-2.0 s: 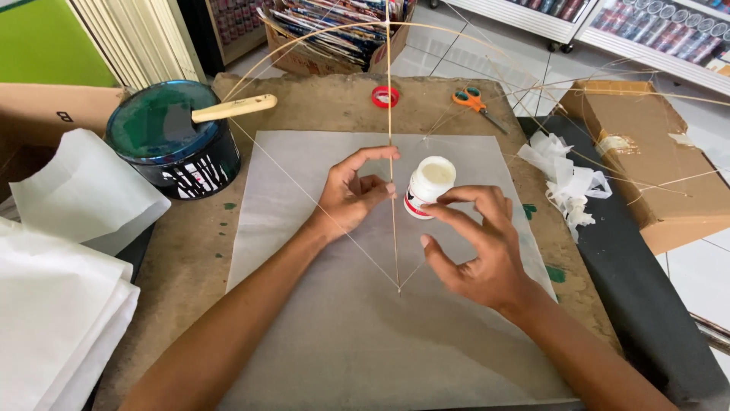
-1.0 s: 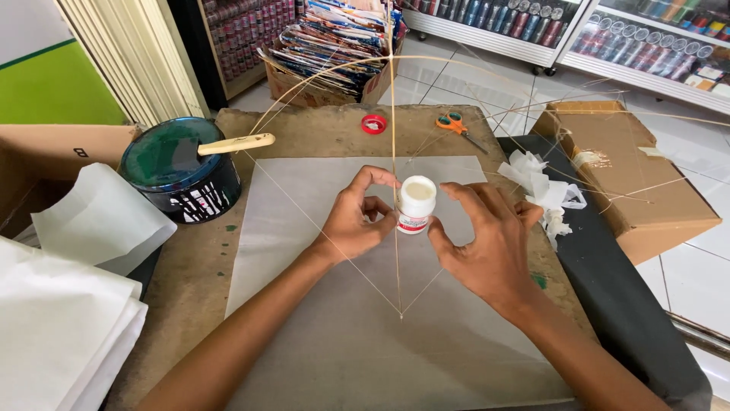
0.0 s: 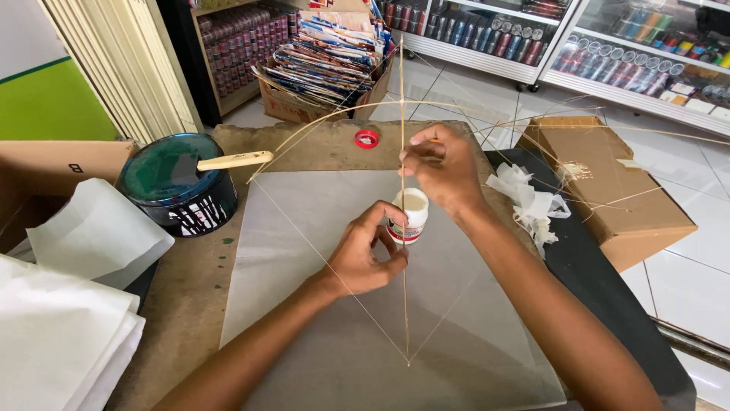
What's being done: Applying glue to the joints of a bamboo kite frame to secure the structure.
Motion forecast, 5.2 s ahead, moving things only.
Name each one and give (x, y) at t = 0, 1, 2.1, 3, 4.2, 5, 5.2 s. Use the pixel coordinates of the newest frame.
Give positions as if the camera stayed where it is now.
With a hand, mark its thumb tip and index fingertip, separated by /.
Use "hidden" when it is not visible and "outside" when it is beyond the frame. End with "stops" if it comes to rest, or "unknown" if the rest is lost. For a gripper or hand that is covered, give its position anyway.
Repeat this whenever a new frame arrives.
bamboo kite frame with string: (404, 203) (398, 218) (375, 222) (378, 218) (349, 199) (346, 196) (345, 194)
left hand: (399, 257)/(405, 228) (390, 215)/(390, 204) (362, 119)/(378, 119) (356, 114)/(372, 111) (321, 99)/(337, 90) stops
right hand: (401, 155)/(409, 139) (391, 174)/(410, 151) (391, 181)/(392, 161) (393, 224)/(401, 211) (479, 181)/(492, 158) (474, 182)/(489, 163) (476, 183)/(491, 166)

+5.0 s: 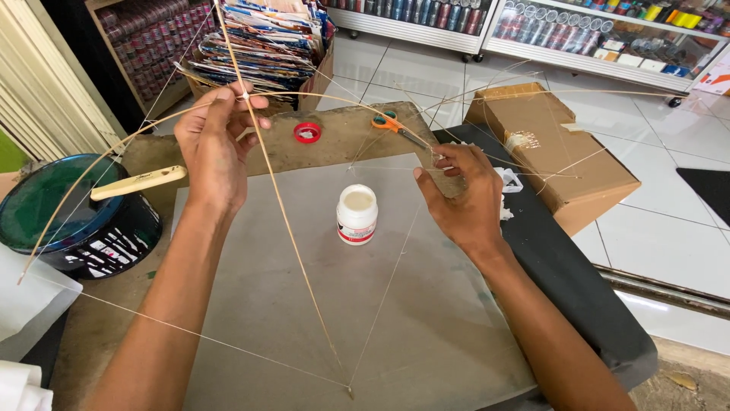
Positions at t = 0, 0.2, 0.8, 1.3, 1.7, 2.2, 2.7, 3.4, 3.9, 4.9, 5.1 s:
bamboo kite frame with string: (281, 205) (278, 204) (279, 206) (276, 206) (275, 206) (273, 206) (272, 208) (279, 206) (284, 212) (280, 221) (274, 223)
left hand: (230, 94)/(250, 83) (225, 95)/(247, 82) (228, 95)/(249, 85) (222, 94)/(242, 83) (222, 94)/(243, 84) (218, 94)/(239, 83) (219, 94)/(239, 82) (230, 92)/(248, 93) (231, 100)/(249, 90) (251, 109)/(290, 92) (236, 122)/(309, 91)
right hand: (419, 171)/(433, 149) (422, 172)/(435, 152) (412, 175)/(431, 149) (418, 175)/(436, 149) (414, 181)/(429, 151) (416, 181)/(434, 154) (413, 182)/(433, 154) (411, 182)/(426, 152) stops

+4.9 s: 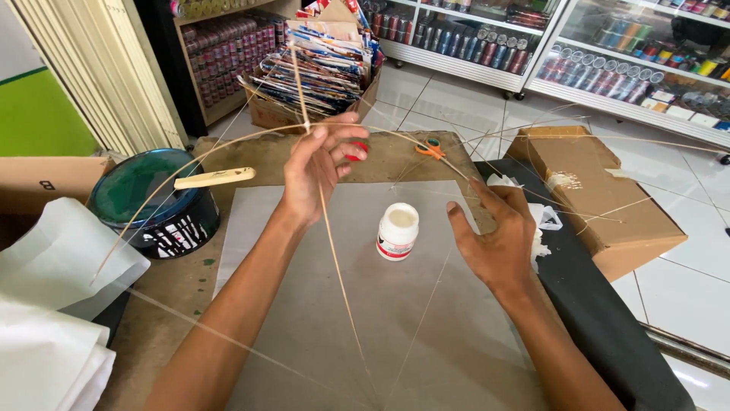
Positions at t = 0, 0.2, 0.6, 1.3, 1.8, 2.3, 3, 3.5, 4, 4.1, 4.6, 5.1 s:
bamboo kite frame with string: (328, 228) (326, 229) (322, 225) (325, 230) (336, 233) (365, 241) (370, 241) (377, 240) (380, 240) (374, 241) (372, 238) (385, 239)
left hand: (321, 126)/(353, 114) (310, 136)/(371, 115) (283, 121)/(370, 118) (284, 123)/(370, 119) (304, 128)/(385, 132) (354, 139)/(404, 142) (332, 149)/(331, 149) (330, 142)/(338, 137) (329, 142)/(330, 146) (328, 142)/(329, 144) (312, 146)/(332, 142) (346, 140)/(355, 133)
right hand: (451, 208)/(474, 180) (450, 208)/(474, 179) (451, 210)/(477, 182) (448, 210)/(474, 186) (430, 219)/(444, 190) (386, 249)/(394, 230) (381, 246)/(390, 231) (382, 242)/(390, 229) (379, 246)/(388, 231) (381, 247)/(390, 229) (393, 240)/(396, 208) (359, 199)/(362, 174)

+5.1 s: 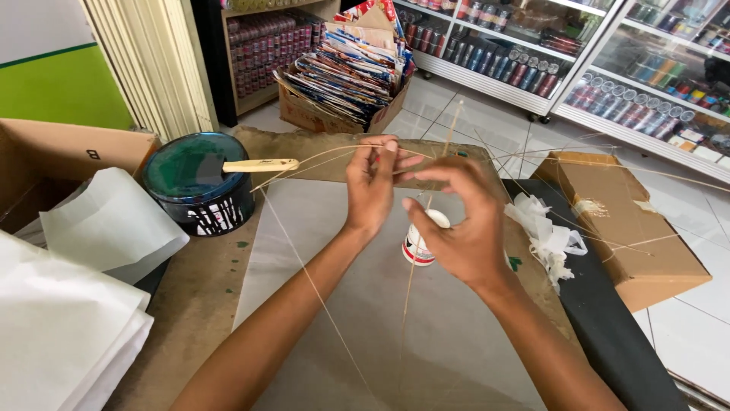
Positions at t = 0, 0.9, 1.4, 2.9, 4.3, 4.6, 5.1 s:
bamboo kite frame with string: (416, 242) (436, 252) (457, 257) stops
left hand: (391, 143)/(399, 137) (420, 167)/(407, 146) (371, 163)/(378, 152) (371, 181)/(378, 189) (369, 184)/(379, 172) (356, 190)/(369, 176) (369, 188)/(373, 186)
right hand: (407, 199)/(415, 175) (422, 164)/(415, 117) (442, 172)/(433, 136) (331, 235)/(317, 211) (346, 235)/(324, 201) (341, 237)/(322, 191) (333, 250)/(317, 210)

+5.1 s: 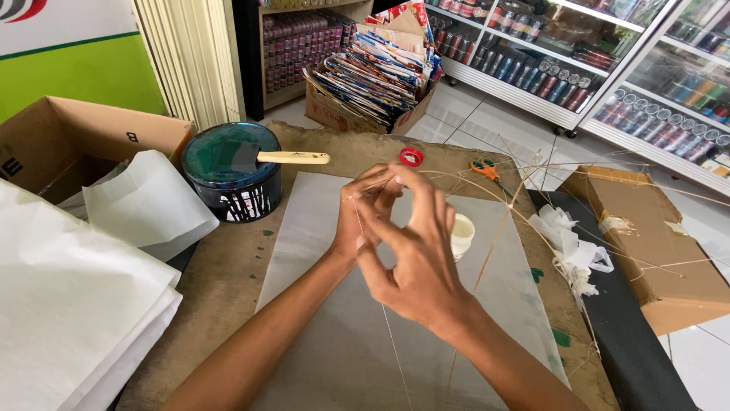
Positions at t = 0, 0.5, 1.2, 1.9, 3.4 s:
bamboo kite frame with string: (482, 266) (482, 266) (488, 265) (478, 257) (453, 257)
left hand: (400, 186)/(404, 184) (402, 189)/(410, 173) (401, 184)/(412, 181) (386, 163)/(398, 159) (427, 199)/(423, 173)
right hand: (363, 243)/(351, 202) (383, 229)/(370, 192) (367, 242)/(354, 204) (441, 247)/(449, 226) (475, 221)/(484, 198)

